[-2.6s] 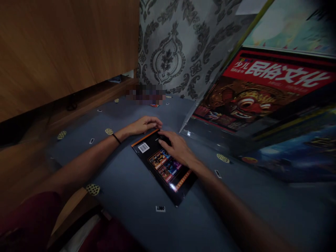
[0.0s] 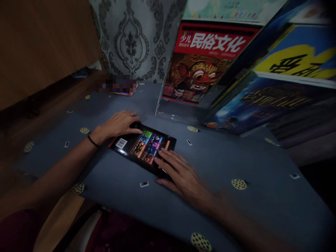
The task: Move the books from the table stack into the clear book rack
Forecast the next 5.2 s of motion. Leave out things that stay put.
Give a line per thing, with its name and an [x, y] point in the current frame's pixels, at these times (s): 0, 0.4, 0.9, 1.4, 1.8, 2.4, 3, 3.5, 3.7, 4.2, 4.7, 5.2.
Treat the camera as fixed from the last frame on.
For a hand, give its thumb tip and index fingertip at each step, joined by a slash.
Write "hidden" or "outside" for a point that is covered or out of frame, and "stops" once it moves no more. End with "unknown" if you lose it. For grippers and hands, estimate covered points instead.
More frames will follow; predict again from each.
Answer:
orange and black lion-cover book: [144, 147] [146, 144] [151, 131] [137, 153] [134, 153] [136, 154] [139, 152] [139, 152] [138, 152] [136, 152] stops
left hand: [143, 132]/[139, 123] [142, 167]/[147, 143] [140, 112]/[126, 124] [133, 128]/[127, 135] [138, 130]/[145, 127] [142, 129]/[150, 124] [156, 143]/[171, 146] [154, 140]/[172, 139] [155, 140]/[168, 141] [153, 142]/[169, 145] [156, 147]/[168, 148] [148, 155]/[161, 157]
right hand: [157, 179]/[152, 159] [167, 171]/[151, 158] [175, 151]/[170, 137] [168, 147]/[167, 153] [173, 146]/[167, 147] [177, 149]/[170, 147] [180, 148]/[171, 147] [181, 148]/[171, 145] [178, 150]/[169, 145] [179, 149]/[170, 148] [177, 154]/[166, 140] [173, 156]/[162, 150]

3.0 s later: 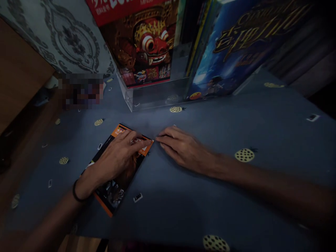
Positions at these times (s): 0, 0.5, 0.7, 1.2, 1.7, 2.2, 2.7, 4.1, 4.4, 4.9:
orange and black lion-cover book: [118, 167] [118, 167] [116, 168] [116, 167] [117, 168] [114, 167] [111, 171] [101, 195] [105, 222] outside
left hand: [135, 147]/[153, 143] [132, 145]/[151, 136] [133, 145]/[148, 139] [133, 147]/[152, 142] [137, 152]/[151, 147] [130, 165]/[146, 161] [112, 190]/[131, 187] [80, 188]/[85, 178] [88, 223]/[85, 214] outside
right hand: [161, 143]/[153, 144] [162, 143]/[152, 142] [160, 146]/[150, 143] [161, 145]/[154, 145] [160, 151]/[142, 141] [159, 154]/[146, 151] [157, 156]/[145, 151] [110, 244]/[106, 223] [142, 248]/[127, 237] outside/[139, 247]

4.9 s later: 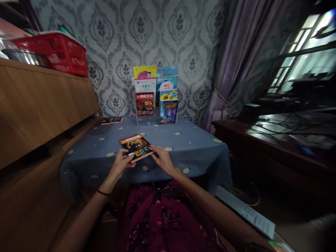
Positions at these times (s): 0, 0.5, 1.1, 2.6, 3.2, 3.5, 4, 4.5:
orange and black lion-cover book: [136, 148] [136, 146] [141, 154] [144, 145] [143, 129] [141, 126] [146, 131] [145, 135]
left hand: [136, 154]/[128, 151] [129, 154]/[124, 151] [134, 156]/[130, 156] [133, 143]/[133, 143] [131, 123]/[134, 126] [133, 119]/[134, 123] [146, 125]/[148, 122] [146, 128]/[151, 127]
right hand: [152, 154]/[147, 148] [150, 156]/[145, 149] [159, 162]/[153, 157] [153, 145]/[150, 146] [150, 121]/[147, 127] [149, 120]/[146, 126] [149, 128]/[150, 130] [151, 130]/[154, 130]

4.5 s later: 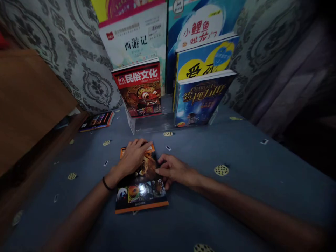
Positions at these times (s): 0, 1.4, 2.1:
left hand: [144, 150]/[154, 143] [145, 206]/[169, 207] [127, 168]/[129, 154]

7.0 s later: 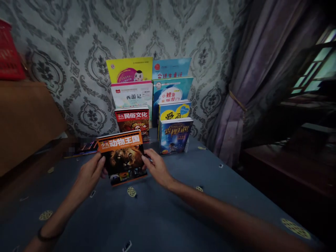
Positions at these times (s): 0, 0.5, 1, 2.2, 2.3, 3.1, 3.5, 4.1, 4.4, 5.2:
orange and black lion-cover book: [123, 158] [130, 118] [132, 117] [134, 118] [134, 119] [134, 123] [135, 124] [136, 126] stops
left hand: [108, 158]/[104, 166] [111, 119]/[111, 126] [116, 117]/[116, 122] [117, 117]/[118, 123] [117, 117]/[118, 124] [120, 121]/[118, 118] unknown
right hand: [141, 156]/[139, 158] [146, 120]/[144, 119] unknown

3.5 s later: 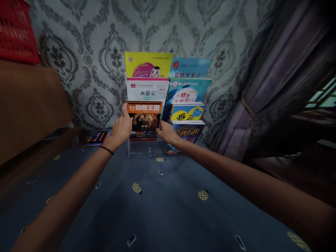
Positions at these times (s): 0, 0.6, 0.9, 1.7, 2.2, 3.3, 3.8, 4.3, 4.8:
dark book with colorful thumbnails: [96, 139] [96, 139] [96, 139] [96, 139] [96, 139] [88, 140] stops
right hand: [157, 128]/[156, 127] [157, 130]/[154, 126] [156, 122]/[155, 108] [154, 122]/[153, 115] [154, 119]/[156, 102] [136, 181]/[125, 178] [132, 189]/[123, 187] [129, 187]/[119, 185] [129, 187]/[121, 185]

